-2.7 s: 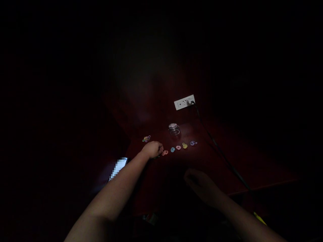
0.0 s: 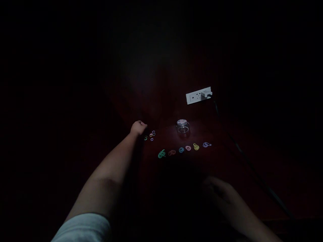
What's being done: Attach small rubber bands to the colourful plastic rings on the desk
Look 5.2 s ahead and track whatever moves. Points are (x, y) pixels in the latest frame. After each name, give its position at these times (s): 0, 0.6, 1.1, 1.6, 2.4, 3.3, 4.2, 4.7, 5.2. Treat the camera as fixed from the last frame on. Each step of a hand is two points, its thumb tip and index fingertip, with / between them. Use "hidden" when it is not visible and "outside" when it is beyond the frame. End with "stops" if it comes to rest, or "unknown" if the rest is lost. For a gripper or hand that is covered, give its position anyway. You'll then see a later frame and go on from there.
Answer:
pink elastic ring: (143, 125) (198, 189) (194, 184) (193, 179) (191, 177) (192, 178) (193, 178) (195, 178) (194, 181)
left hand: (148, 127)/(146, 127) (200, 189)/(195, 184) (197, 185)/(192, 181) (194, 180)/(192, 178) (191, 178)/(189, 177) (192, 179)/(191, 178) (191, 180)/(191, 178) (193, 181)/(193, 180) (195, 183)/(192, 183)
right hand: (205, 188)/(204, 195) (201, 189)/(197, 181) (195, 186)/(194, 183) (193, 179)/(195, 178) (194, 183)/(190, 172) (194, 182)/(192, 179) (195, 181)/(195, 176) (194, 179)/(198, 177) (195, 182)/(196, 181)

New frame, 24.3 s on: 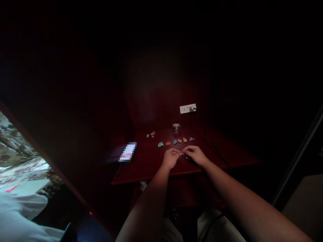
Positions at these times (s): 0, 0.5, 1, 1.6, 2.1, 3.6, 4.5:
pink elastic ring: (182, 154) (182, 154) (181, 153) (182, 153) (183, 152) (180, 142) (180, 142)
left hand: (179, 155)/(181, 154) (180, 154)/(180, 154) (181, 154)/(181, 155) (183, 154)/(181, 154) (183, 153)/(181, 154) (174, 137)/(174, 136) (153, 139)/(154, 136)
right hand: (184, 152)/(183, 152) (183, 153)/(183, 153) (183, 153)/(182, 151) (183, 154)/(184, 154) (187, 147)/(188, 147) (188, 156)/(188, 158) (185, 159)/(188, 163)

